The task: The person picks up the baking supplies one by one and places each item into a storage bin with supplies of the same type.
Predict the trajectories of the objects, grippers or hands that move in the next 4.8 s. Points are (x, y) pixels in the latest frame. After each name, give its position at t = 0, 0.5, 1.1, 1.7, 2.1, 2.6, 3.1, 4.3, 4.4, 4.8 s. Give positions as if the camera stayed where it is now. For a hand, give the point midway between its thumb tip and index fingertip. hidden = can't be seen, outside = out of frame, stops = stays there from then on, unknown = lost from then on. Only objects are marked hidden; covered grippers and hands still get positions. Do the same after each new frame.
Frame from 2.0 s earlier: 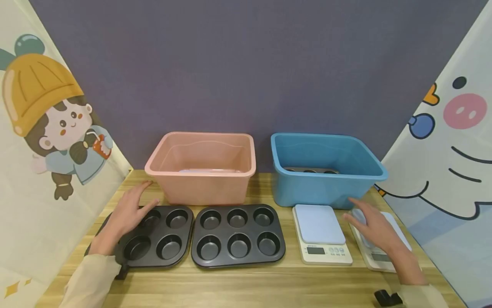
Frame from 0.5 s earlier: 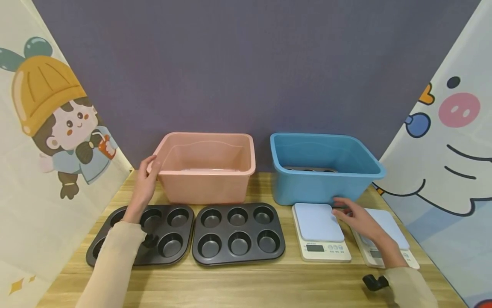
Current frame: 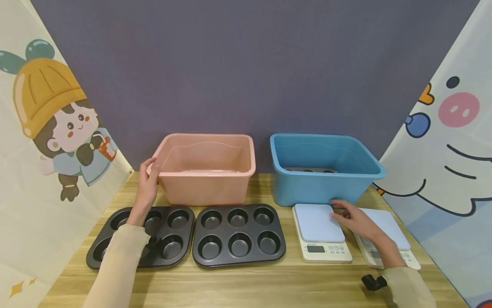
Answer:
white digital kitchen scale: (321, 232) (321, 232) (321, 233) (319, 236) (319, 238) (319, 235) (318, 231) (311, 215) (310, 214) (305, 206)
right hand: (335, 209) (330, 212) (330, 214) (331, 219) (334, 219) (336, 212) (336, 206) (332, 191) (331, 189) (328, 181)

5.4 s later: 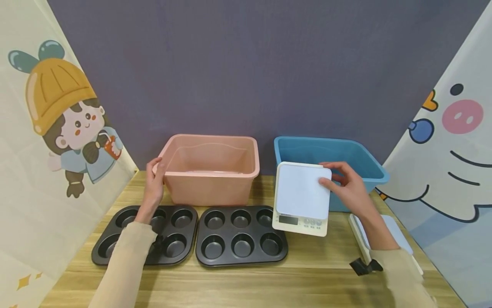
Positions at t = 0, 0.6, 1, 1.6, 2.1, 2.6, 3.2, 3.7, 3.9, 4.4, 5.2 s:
white digital kitchen scale: (302, 198) (290, 186) (285, 178) (279, 169) (272, 161) (266, 154) (251, 144) (237, 139) (232, 137) (222, 137) (210, 158)
right hand: (325, 175) (315, 162) (310, 154) (303, 143) (296, 135) (289, 127) (273, 118) (258, 113) (252, 111) (240, 113) (224, 135)

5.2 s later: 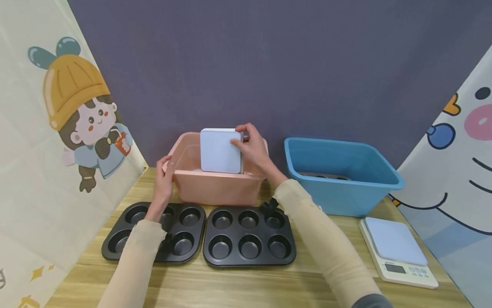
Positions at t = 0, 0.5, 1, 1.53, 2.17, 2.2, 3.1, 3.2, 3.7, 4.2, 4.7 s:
white digital kitchen scale: (221, 157) (219, 162) (217, 163) (220, 165) (240, 170) stops
right hand: (235, 135) (230, 146) (232, 153) (233, 153) (245, 149) (246, 149) (269, 149) (270, 150) (285, 157) (309, 170) (334, 184)

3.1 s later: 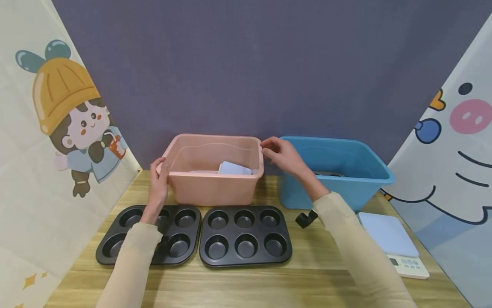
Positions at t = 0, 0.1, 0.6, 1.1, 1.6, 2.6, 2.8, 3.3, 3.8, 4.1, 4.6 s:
right hand: (263, 148) (265, 149) (279, 155) (303, 168) (327, 180) (368, 198) (375, 202) (384, 210) (398, 217) (401, 219) (404, 222)

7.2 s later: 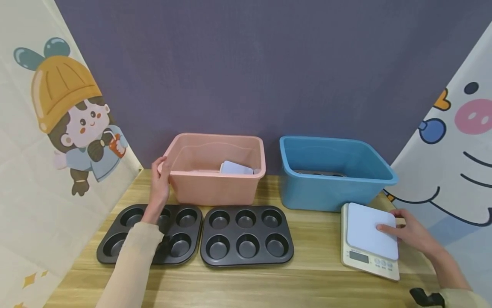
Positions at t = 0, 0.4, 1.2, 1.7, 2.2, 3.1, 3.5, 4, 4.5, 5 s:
white digital kitchen scale: (371, 240) (370, 238) (364, 230) (359, 224) (357, 220) (345, 205) (339, 199) (334, 184) (325, 173) (315, 161)
right hand: (391, 220) (391, 217) (389, 210) (387, 205) (387, 202) (376, 187) (370, 178) (365, 164) (356, 153) (345, 140)

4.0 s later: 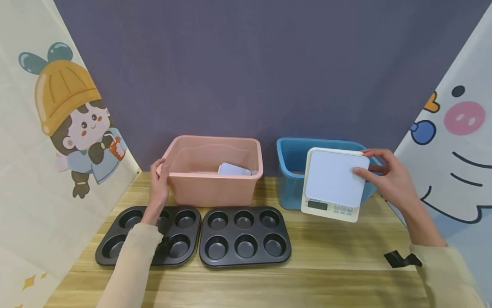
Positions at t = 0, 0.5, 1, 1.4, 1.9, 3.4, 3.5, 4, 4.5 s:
white digital kitchen scale: (334, 184) (326, 173) (316, 162) (306, 152) (293, 141) (247, 127) (245, 129) (237, 140) (233, 161)
right hand: (364, 164) (355, 153) (344, 141) (334, 130) (318, 117) (270, 104) (267, 106) (258, 120) (249, 141)

